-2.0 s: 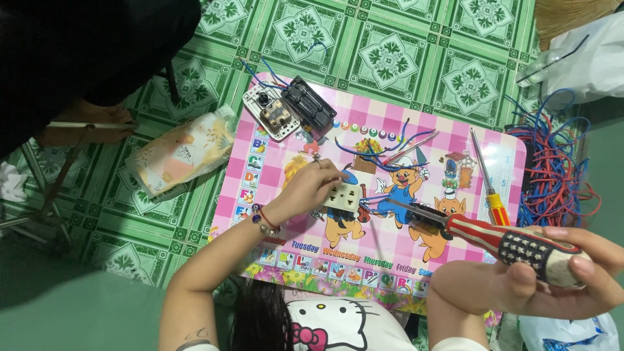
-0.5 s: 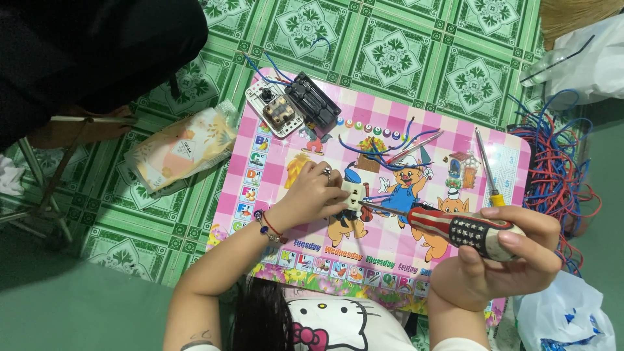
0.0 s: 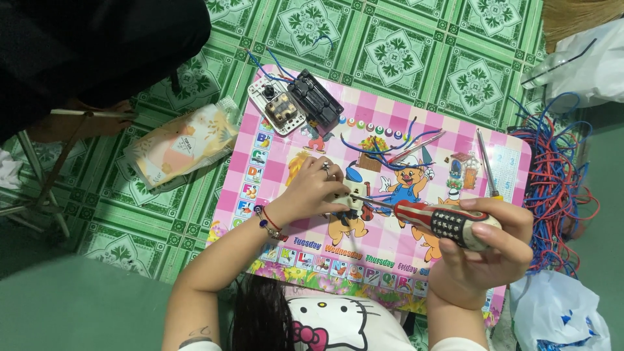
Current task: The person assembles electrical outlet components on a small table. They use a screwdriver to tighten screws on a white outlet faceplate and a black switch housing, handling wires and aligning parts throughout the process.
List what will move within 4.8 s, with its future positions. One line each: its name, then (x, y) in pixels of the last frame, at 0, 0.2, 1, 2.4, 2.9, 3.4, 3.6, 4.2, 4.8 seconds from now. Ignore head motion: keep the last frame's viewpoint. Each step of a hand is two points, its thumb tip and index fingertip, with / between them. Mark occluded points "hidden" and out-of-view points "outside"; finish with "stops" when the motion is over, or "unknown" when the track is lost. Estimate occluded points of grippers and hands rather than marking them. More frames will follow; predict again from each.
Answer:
screwdriver with stars-and-stripes handle: (427, 216) (422, 216) (412, 219) (410, 199) (402, 211) (407, 217) (400, 208) (400, 210) (402, 200)
left hand: (346, 207)/(346, 193) (347, 207)/(345, 193) (348, 205)/(345, 192) (352, 195)/(359, 191) (354, 198)/(361, 195) (355, 204)/(356, 196) (353, 196)/(357, 195) (356, 203)/(360, 197) (355, 195)/(367, 187)
right hand: (443, 234)/(482, 232) (437, 233)/(472, 230) (412, 243)/(449, 240) (414, 224)/(456, 207) (406, 237)/(449, 215) (397, 253)/(454, 224) (418, 249)/(443, 215) (402, 237)/(460, 219) (405, 227)/(447, 202)

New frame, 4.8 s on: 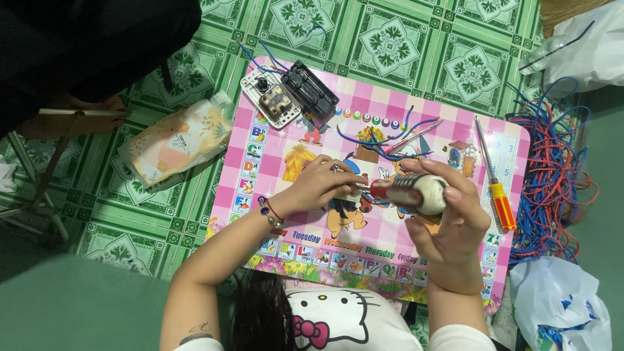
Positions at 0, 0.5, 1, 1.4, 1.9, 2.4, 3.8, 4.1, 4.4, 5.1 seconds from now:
screwdriver with stars-and-stripes handle: (398, 192) (393, 202) (401, 205) (406, 197) (409, 193) (415, 197) (398, 204) stops
left hand: (353, 189)/(364, 180) (351, 190)/(353, 188) (344, 178)/(359, 172) (315, 159)/(351, 156) (321, 162)/(352, 165) (322, 164)/(352, 166) (327, 167)/(351, 165) (330, 167)/(352, 165) stops
right hand: (402, 219)/(444, 192) (392, 224)/(437, 212) (391, 231)/(446, 214) (417, 227)/(450, 192) (429, 209)/(459, 192) (435, 214)/(474, 199) (426, 229)/(454, 221) (421, 229)/(463, 221) (419, 232)/(464, 219) (417, 224)/(454, 205)

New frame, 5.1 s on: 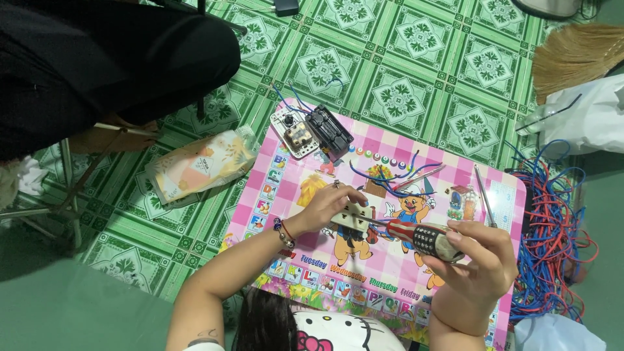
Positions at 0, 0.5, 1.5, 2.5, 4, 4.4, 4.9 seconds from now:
screwdriver with stars-and-stripes handle: (409, 234) (409, 236) (411, 239) (465, 255) (410, 241) (414, 226) (404, 231)
left hand: (347, 199)/(364, 203) (348, 199)/(365, 203) (350, 201)/(366, 205) (358, 216)/(362, 209) (352, 204)/(359, 206) stops
right hand: (422, 255)/(455, 238) (421, 263)/(453, 241) (422, 268)/(456, 244) (516, 263)/(531, 263) (427, 254)/(437, 258) (427, 253)/(456, 218) (406, 244)/(436, 226)

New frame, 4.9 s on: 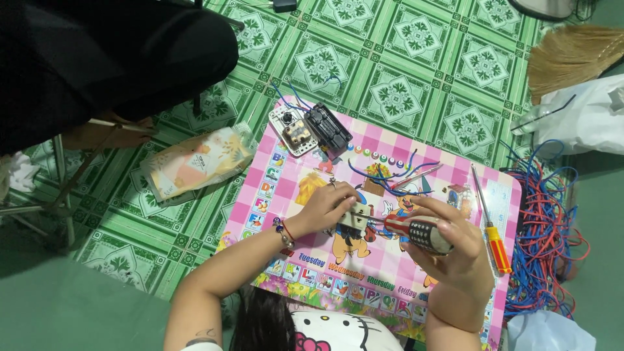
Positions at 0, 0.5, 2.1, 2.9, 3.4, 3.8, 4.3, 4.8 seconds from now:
screwdriver with stars-and-stripes handle: (404, 227) (400, 230) (560, 307) (469, 264) (439, 259) (431, 249) (427, 252) (426, 253)
white multi-socket outlet: (339, 214) (339, 213) (344, 216) (336, 205) (323, 212) stops
black switch housing: (430, 239) (430, 239) (430, 239) (439, 246) (413, 240) (400, 231) (394, 231) (394, 232)
left hand: (354, 197)/(357, 202) (354, 199)/(357, 203) (361, 207)/(362, 206) (358, 218)/(348, 194) (366, 228)/(368, 221) (367, 233)/(371, 228) stops
right hand: (405, 239)/(437, 222) (401, 243)/(435, 233) (610, 292)/outside (442, 267)/(450, 236) (419, 258)/(411, 235) (404, 242)/(398, 227) (402, 245)/(395, 232) (400, 244)/(394, 235)

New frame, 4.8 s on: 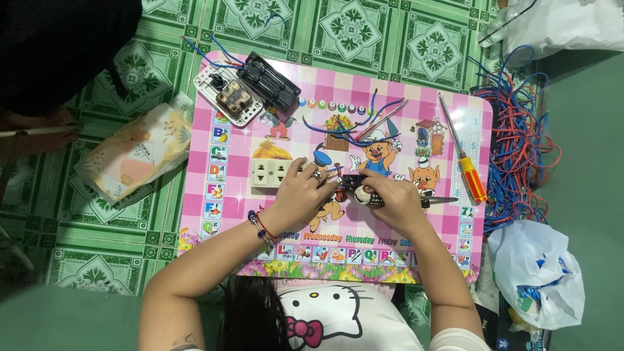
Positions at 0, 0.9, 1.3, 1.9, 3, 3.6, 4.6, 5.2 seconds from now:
left hand: (334, 188)/(336, 184) (336, 183)/(339, 175) (332, 180)/(335, 175) (331, 181)/(330, 179) (329, 184)/(332, 182) (328, 186)/(332, 181) (335, 199)/(328, 191) (342, 208)/(341, 180)
right hand: (371, 191)/(362, 184) (371, 199)/(360, 189) (370, 201)/(360, 190) (370, 200)/(361, 190) (370, 202)/(359, 191) stops

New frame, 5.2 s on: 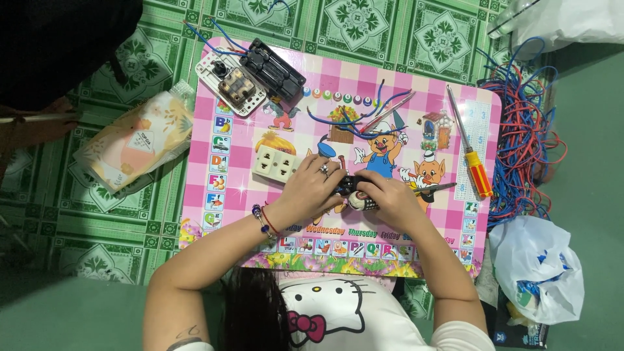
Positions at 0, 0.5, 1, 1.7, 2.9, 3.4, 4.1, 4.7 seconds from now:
screwdriver with stars-and-stripes handle: (395, 195) (394, 196) (394, 196) (453, 207) (402, 190) (411, 188) (414, 190) (411, 196)
left hand: (344, 200)/(344, 172) (341, 192)/(334, 181) (342, 191)/(339, 177) (346, 190)/(346, 173) stops
right hand: (372, 199)/(359, 186) (373, 199)/(358, 187) (371, 201)/(359, 188) (429, 204)/(466, 203) (412, 208)/(453, 180) (428, 197)/(452, 176) (438, 218)/(473, 194) (441, 223)/(466, 206)

